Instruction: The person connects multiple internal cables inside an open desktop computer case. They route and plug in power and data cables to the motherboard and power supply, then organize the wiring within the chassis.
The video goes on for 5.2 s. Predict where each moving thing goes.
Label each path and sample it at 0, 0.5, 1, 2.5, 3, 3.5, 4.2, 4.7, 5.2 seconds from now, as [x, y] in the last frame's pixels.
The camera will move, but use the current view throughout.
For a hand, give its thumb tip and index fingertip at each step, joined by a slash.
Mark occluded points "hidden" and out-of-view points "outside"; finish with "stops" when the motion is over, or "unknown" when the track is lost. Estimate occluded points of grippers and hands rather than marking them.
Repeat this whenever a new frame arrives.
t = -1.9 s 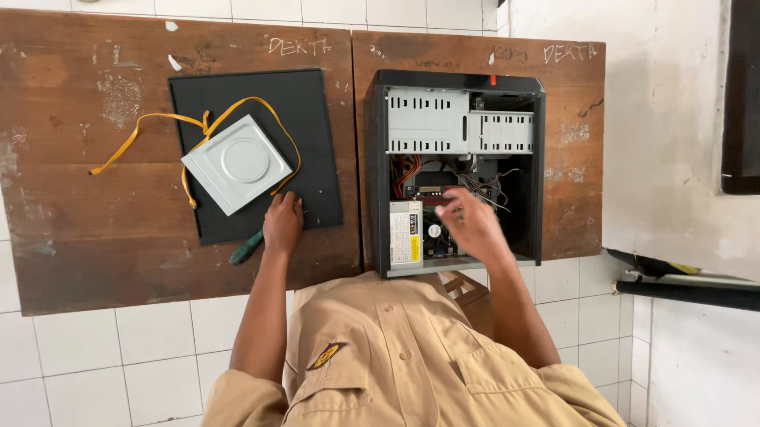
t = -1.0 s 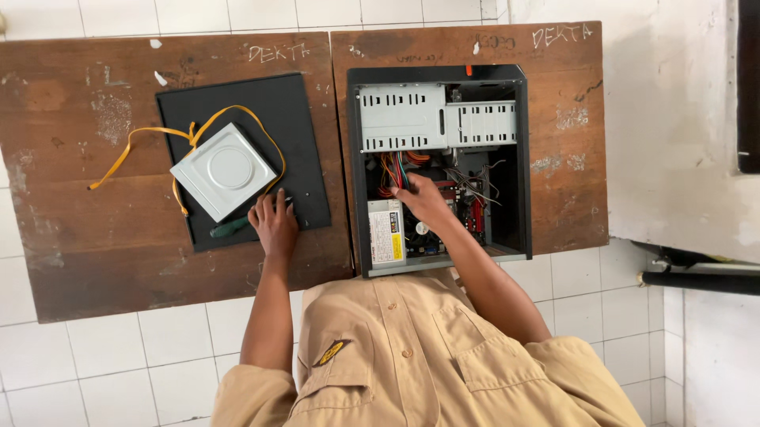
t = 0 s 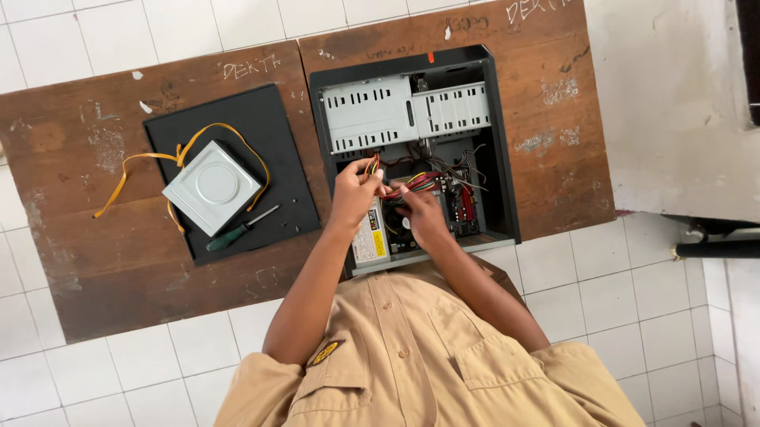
multicolored power cable bundle: [414, 184] [404, 193] [420, 195] [402, 179] [398, 178] [401, 187] stops
red, orange and yellow cable with black connector: hidden hidden hidden hidden [368, 188] [371, 199] [375, 205] stops
left hand: [379, 171]/[376, 162] [367, 186]/[377, 185] [389, 194]/[386, 199] [394, 161]/[386, 174] [364, 165]/[364, 178] [355, 164]/[366, 182] stops
right hand: [399, 186]/[395, 189] [423, 184]/[409, 188] [401, 213]/[390, 217] [406, 180]/[397, 166] [412, 171]/[407, 172] [409, 177]/[402, 170] [410, 181]/[405, 175] [411, 184]/[410, 178] [417, 179]/[420, 174]

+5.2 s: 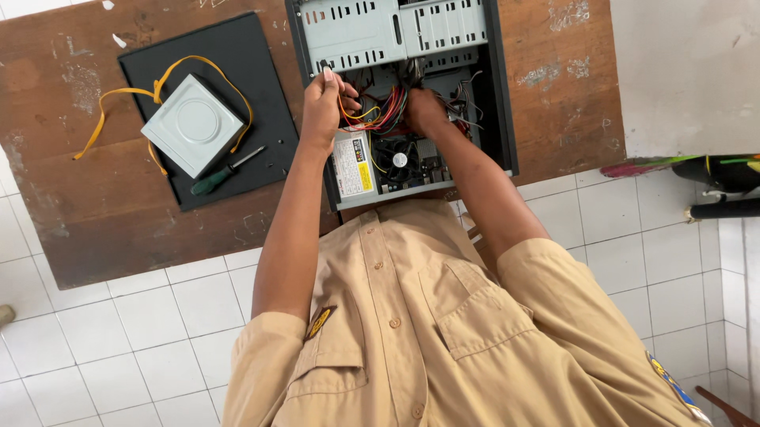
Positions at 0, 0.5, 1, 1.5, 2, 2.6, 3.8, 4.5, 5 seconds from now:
multicolored power cable bundle: [389, 111] [389, 106] [384, 104] [386, 105] [385, 97] [386, 103] [363, 100] stops
red, orange and yellow cable with black connector: [355, 116] [353, 112] [352, 106] [349, 106] [347, 96] [343, 104] [385, 112] [379, 117] [369, 113]
left hand: [328, 70]/[344, 90] [320, 69]/[335, 85] [320, 63]/[334, 80] [316, 64]/[329, 80] [320, 56]/[335, 76] [313, 63]/[327, 79] [295, 105]/[301, 89] [288, 125]/[292, 115] [291, 125]/[295, 115]
right hand: [408, 112]/[411, 108] [403, 114]/[409, 110] [389, 115]/[392, 108] [410, 117]/[415, 111] [396, 120]/[395, 106] [404, 114]/[401, 109] [408, 77]/[399, 70] [391, 91]/[391, 81] [373, 90]/[381, 82]

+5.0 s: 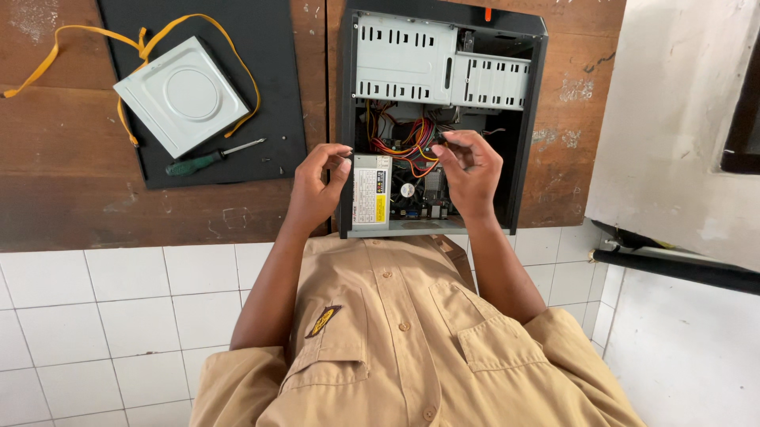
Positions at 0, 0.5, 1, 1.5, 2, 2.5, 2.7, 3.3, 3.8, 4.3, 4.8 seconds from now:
red, orange and yellow cable with black connector: [425, 166] [434, 167] [430, 162] [421, 148] [420, 151] [432, 158] [434, 162] [401, 188] [401, 201] stops
left hand: [344, 159]/[349, 148] [346, 160]/[341, 141] [360, 167]/[339, 135] [358, 164]/[340, 131] [359, 162]/[340, 130] [359, 164]/[343, 135] [385, 176]/[380, 159] [412, 219]/[403, 213] [404, 222]/[392, 218] stops
right hand: [436, 146]/[446, 140] [457, 132]/[456, 128] [428, 131]/[424, 121] [413, 130]/[412, 122] [415, 141]/[416, 129] [455, 136]/[453, 125] [458, 159]/[469, 151] [394, 121]/[388, 113] [356, 126]/[349, 106] [418, 133]/[427, 125] [444, 141]/[438, 128]

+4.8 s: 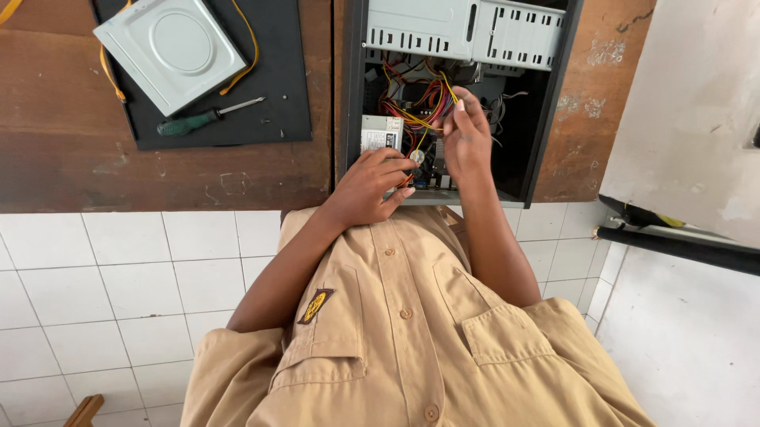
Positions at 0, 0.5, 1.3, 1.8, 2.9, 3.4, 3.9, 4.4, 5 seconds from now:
red, orange and yellow cable with black connector: [411, 168] [409, 167] [409, 164] [410, 165] [409, 164] [407, 164] [410, 154] [414, 149] [413, 147]
yellow and black cable with connector: [444, 97] [452, 108] [427, 115] [444, 123] [456, 112] [431, 119] [409, 114] [412, 112] [425, 119]
left hand: [413, 189]/[402, 187] [411, 188]/[399, 187] [412, 185]/[399, 185] [413, 185]/[400, 185] [410, 188]/[400, 184] [408, 189]/[399, 185] [413, 188]/[400, 184] [415, 188]/[400, 183] [402, 176]/[405, 173]
right hand: [462, 104]/[455, 89] [469, 102]/[461, 86] [445, 95]/[434, 82] [466, 100]/[459, 91] [487, 87]/[480, 96] [453, 74]/[436, 87] [410, 106]/[410, 102] [406, 101]/[410, 102] [423, 97]/[419, 95]

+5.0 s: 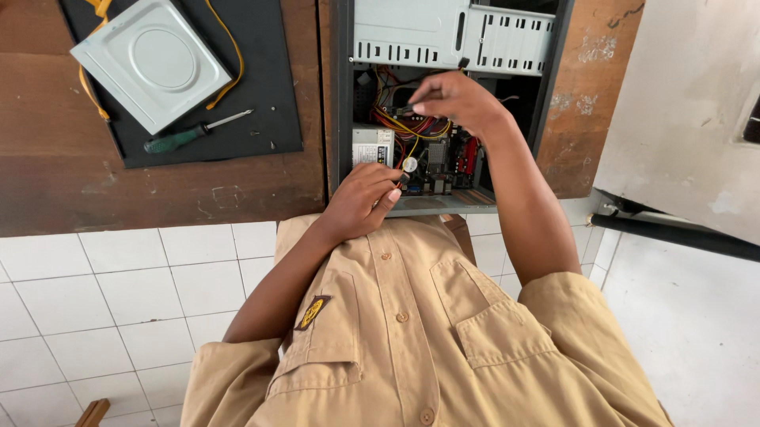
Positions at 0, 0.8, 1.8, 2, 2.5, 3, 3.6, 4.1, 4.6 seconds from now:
red, orange and yellow cable with black connector: [406, 164] [397, 149] [448, 181] [446, 180] [428, 147] [443, 147] [439, 120] [410, 116] [410, 119]
yellow and black cable with connector: [418, 132] [469, 117] [404, 136] [410, 131] [378, 127] [386, 125] [364, 115] stops
left hand: [397, 193]/[399, 188] [383, 158]/[388, 171] [439, 179]/[444, 183] [441, 174]/[441, 175] [427, 159]/[433, 155] [431, 153]/[437, 148] [346, 144]/[320, 124] [366, 161]/[380, 132] [370, 156]/[384, 130]
right hand: [415, 111]/[411, 107] [521, 95]/[530, 78] [438, 155]/[446, 151] [442, 158]/[449, 160] [460, 141]/[441, 133] [453, 139]/[449, 138] [450, 102]/[450, 102] [405, 107]/[401, 96] [408, 105]/[400, 110]

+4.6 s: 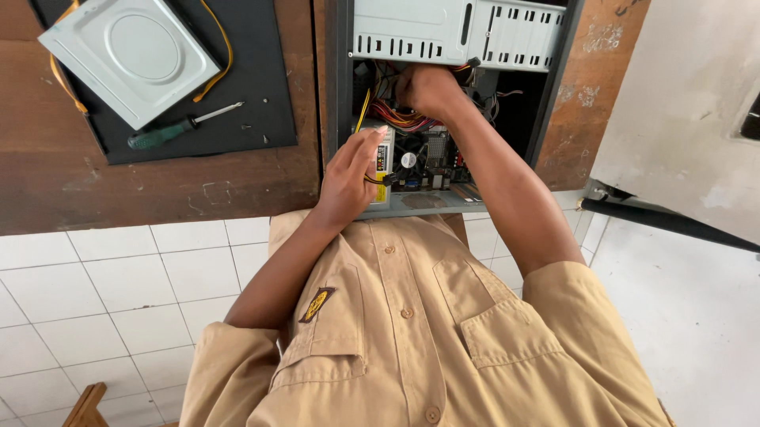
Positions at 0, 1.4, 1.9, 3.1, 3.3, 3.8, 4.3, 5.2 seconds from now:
right hand: [405, 98]/[397, 103] [402, 103]/[389, 93] [400, 100]/[391, 92] [395, 94]/[397, 97] [396, 96]/[396, 102] [390, 97]/[388, 106] [458, 122]/[462, 109] [417, 99]/[421, 102]

